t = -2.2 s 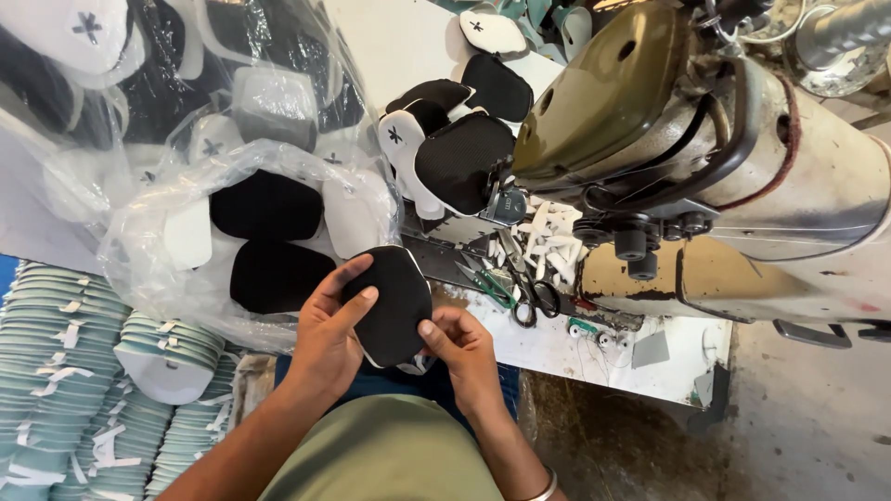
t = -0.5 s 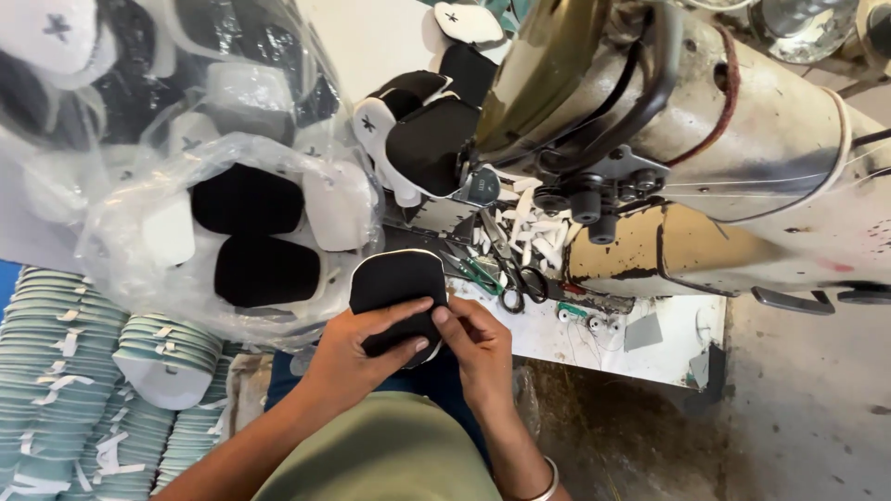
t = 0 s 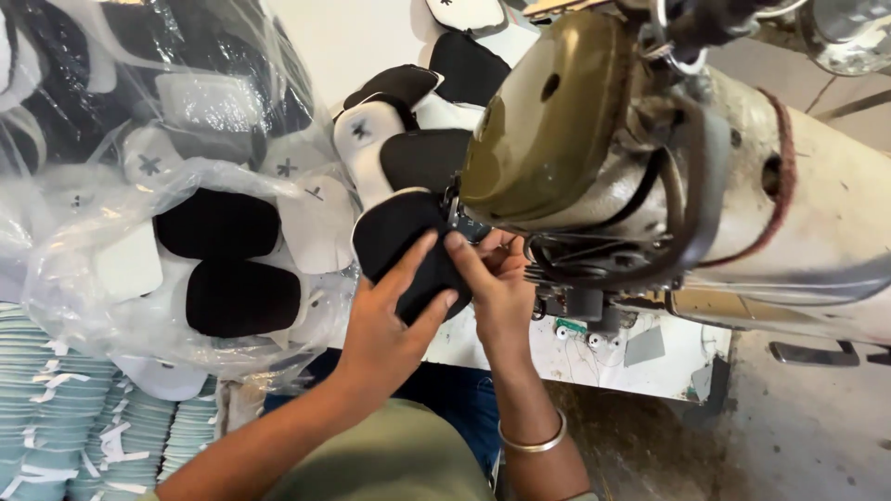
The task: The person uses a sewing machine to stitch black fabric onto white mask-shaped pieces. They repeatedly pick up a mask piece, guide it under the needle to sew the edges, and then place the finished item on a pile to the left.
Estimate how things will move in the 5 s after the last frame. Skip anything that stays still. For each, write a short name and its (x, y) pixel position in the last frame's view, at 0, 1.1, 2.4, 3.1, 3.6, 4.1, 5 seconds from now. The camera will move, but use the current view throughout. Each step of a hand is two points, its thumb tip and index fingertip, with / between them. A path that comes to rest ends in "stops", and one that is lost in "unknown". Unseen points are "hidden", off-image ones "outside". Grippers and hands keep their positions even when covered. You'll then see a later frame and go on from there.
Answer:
black and white mask piece: (408, 253) (424, 194) (390, 225) (414, 194) (441, 161) (433, 139) (440, 172)
green thread snips: (477, 283) (477, 283) (477, 283) (477, 283) (477, 283) (477, 283) (482, 265)
left hand: (450, 303)/(430, 239) (432, 259)/(450, 179) (395, 267)/(388, 237) (437, 254)/(438, 218) (440, 216)/(447, 180) (462, 217)/(469, 166) (476, 222)/(474, 211)
right hand: (455, 245)/(478, 247) (456, 259)/(482, 269) (468, 235)/(492, 259) (502, 270)/(528, 268) (755, 343)/(787, 351) unknown

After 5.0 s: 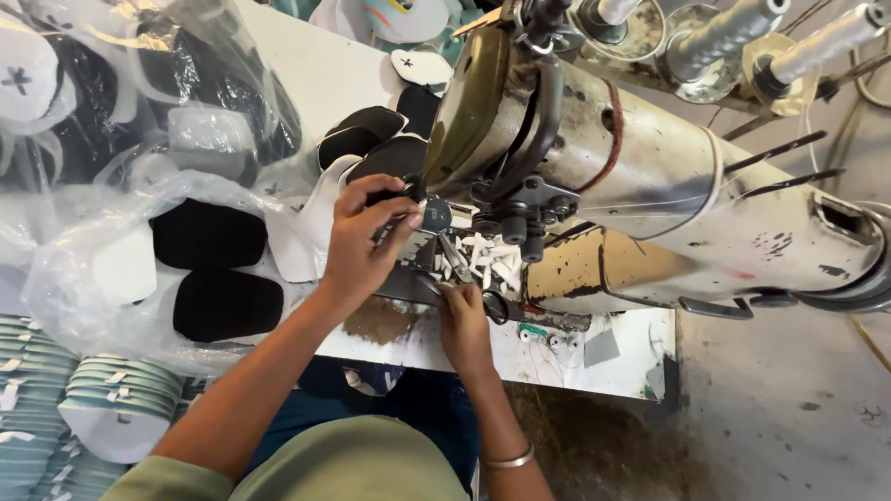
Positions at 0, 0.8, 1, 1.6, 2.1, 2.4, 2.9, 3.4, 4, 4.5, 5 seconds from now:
green thread snips: (437, 285) (442, 250) (452, 279) (450, 338) (505, 370) (442, 340) (429, 320) (416, 325) (425, 311) (434, 295) (445, 307)
left hand: (416, 217)/(414, 208) (404, 229)/(402, 226) (400, 226)/(411, 228) (391, 326)/(389, 304) (420, 316)/(420, 313) (419, 325)/(421, 318) (409, 337)/(408, 336) (379, 297)/(398, 289) (384, 298)/(392, 299) (392, 288)/(394, 288) (400, 203)/(400, 185)
right hand: (438, 302)/(441, 284) (450, 252)/(449, 242) (442, 289)/(437, 297) (432, 339)/(428, 334) (498, 382)/(491, 364) (448, 351)/(453, 333) (446, 330)/(442, 316) (420, 339)/(420, 320) (413, 322)/(426, 300) (411, 290)/(410, 276) (436, 222)/(438, 213)

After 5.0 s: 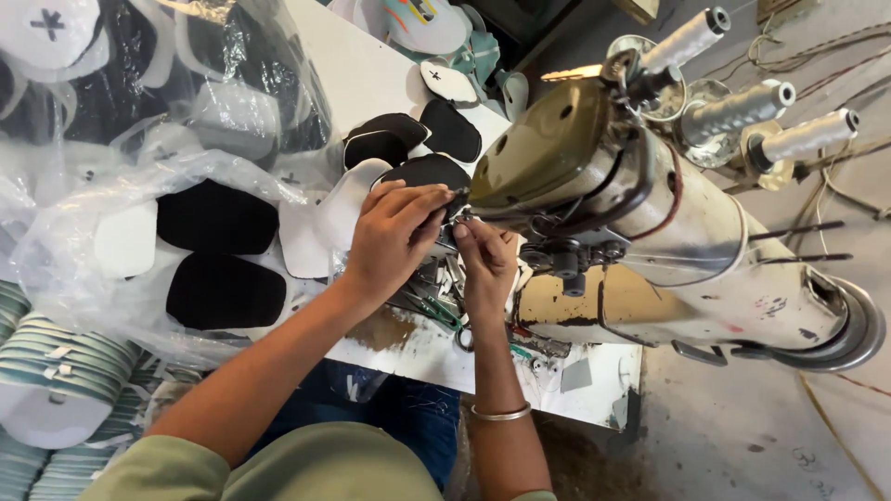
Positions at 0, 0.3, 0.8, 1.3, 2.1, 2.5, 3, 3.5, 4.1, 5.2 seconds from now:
black and white mask piece: (425, 177) (425, 177) (425, 177) (425, 177) (425, 177) (425, 177) (427, 186) (421, 199) (425, 218) (425, 192)
black-handled scissors: (465, 331) (465, 331) (465, 331) (465, 331) (465, 331) (465, 331) (465, 331) (465, 331) (465, 331) (469, 301)
left hand: (439, 213)/(445, 196) (437, 217)/(442, 195) (432, 216)/(438, 194) (432, 216)/(437, 195) (438, 226)/(445, 210) (412, 255)/(418, 252) (423, 231)/(443, 200) (425, 253)/(432, 227) (437, 269)/(438, 240) (368, 340)/(376, 323)
right hand: (458, 234)/(461, 225) (463, 232)/(466, 226) (462, 231)/(463, 227) (460, 231)/(462, 228) (456, 233)/(459, 226) (440, 252)/(447, 237) (496, 277)/(493, 279) (481, 237)/(483, 235) (479, 225)/(480, 230) (455, 303)/(473, 283)

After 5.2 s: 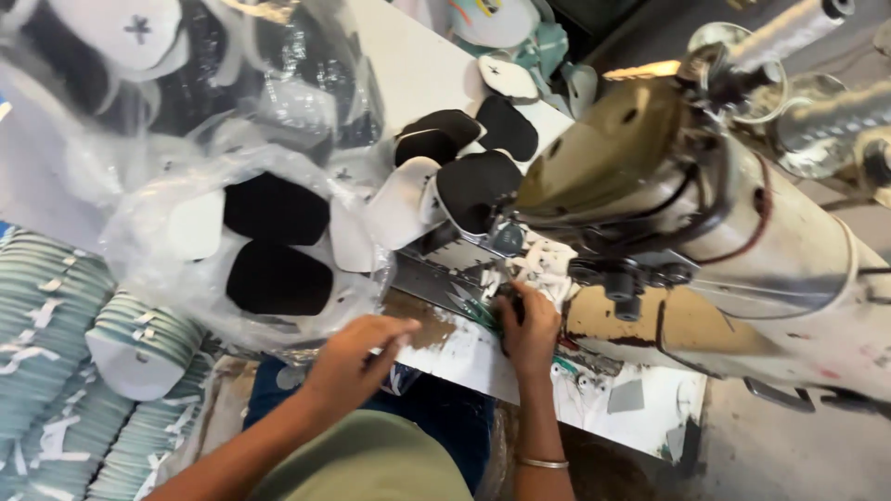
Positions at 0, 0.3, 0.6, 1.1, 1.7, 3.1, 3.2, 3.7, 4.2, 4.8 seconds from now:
black and white mask piece: (276, 209) (261, 213) (272, 211) (372, 308) (421, 331) (452, 216) (451, 213) (421, 224) (423, 258) (442, 218)
black-handled scissors: (510, 303) (514, 294) (532, 316) stops
left hand: (400, 341)/(408, 325) (264, 236)/(203, 190) (246, 224)/(208, 185) (343, 314)/(335, 284) (438, 379)/(457, 324) (457, 253)/(492, 199) (457, 249)/(492, 194) (448, 257)/(440, 219) (443, 302)/(442, 278) (473, 263)/(472, 225)
right hand: (495, 304)/(515, 284) (502, 302)/(518, 296) (451, 335)/(465, 325) (407, 352)/(413, 325) (471, 331)/(471, 315) (479, 265)/(502, 283) (481, 262)/(503, 283) (484, 263)/(514, 276) (485, 265)/(508, 282) (587, 318)/(611, 326)

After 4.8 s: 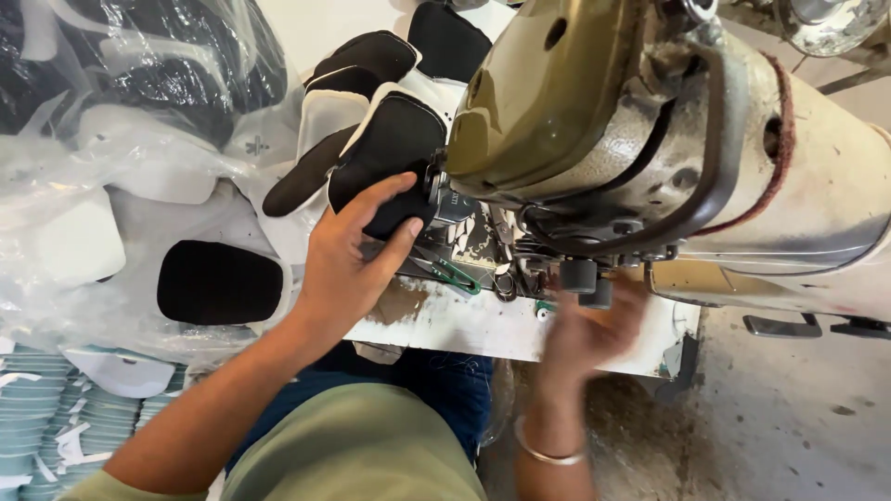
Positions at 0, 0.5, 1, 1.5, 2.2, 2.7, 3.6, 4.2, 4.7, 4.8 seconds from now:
black and white mask piece: (387, 164) (403, 140) (414, 121) stops
black and white mask piece: (220, 283) (220, 283) (202, 275) (316, 300) (330, 307) (386, 314) (389, 195) (395, 142) (358, 153) (365, 156)
left hand: (417, 226)/(409, 178) (360, 247)/(356, 204) (185, 290)/(128, 240) (272, 312)/(262, 272) (324, 338)/(330, 309) (398, 368)/(412, 297) (398, 246)/(413, 168) (394, 199)/(432, 110) (391, 210)/(367, 143) (368, 197)/(351, 147)
right hand: (567, 270)/(596, 276) (717, 313)/(750, 329) (359, 329)/(378, 290) (375, 328)/(378, 303) (392, 346)/(403, 349) (437, 300)/(435, 277) (434, 241)/(462, 245) (434, 217)/(466, 237) (429, 212)/(465, 226) (431, 208)/(467, 229)

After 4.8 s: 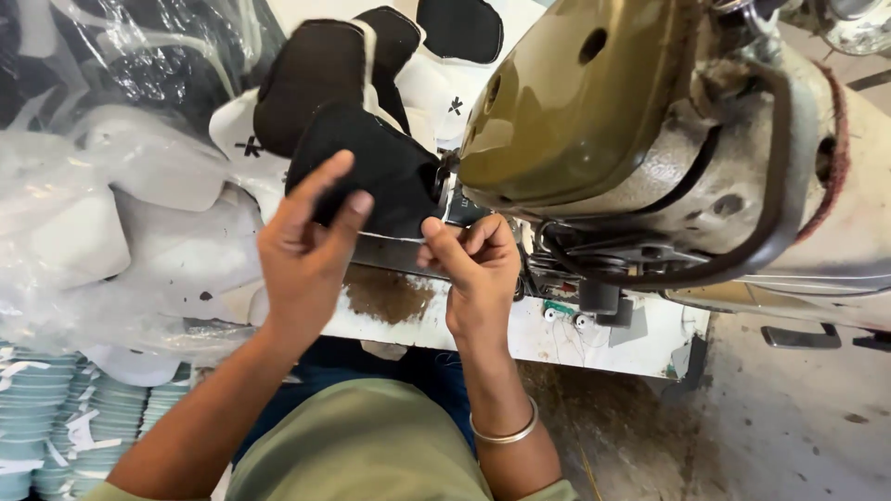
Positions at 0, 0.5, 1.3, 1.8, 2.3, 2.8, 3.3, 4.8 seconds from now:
black and white mask piece: (369, 174) (378, 212) (404, 180) (432, 129) stops
black and white mask piece: hidden hidden hidden hidden hidden (243, 215) (351, 317) (400, 233)
chain of stitched mask pieces: (387, 42) (387, 42) (387, 42) (387, 42) outside outside stops
left hand: (372, 216)/(355, 165) (381, 266)/(373, 228) (429, 245)/(425, 195) (420, 197)/(419, 149) (402, 128)/(406, 106) (300, 236)/(229, 183) (352, 403)/(354, 375) (433, 288)/(413, 200)
right hand: (437, 226)/(474, 247) (459, 221)/(486, 245) (460, 239)/(490, 255) (707, 306)/(739, 327) (718, 320)/(744, 336) (461, 319)/(474, 304) (402, 309)/(381, 305) (449, 228)/(475, 237)

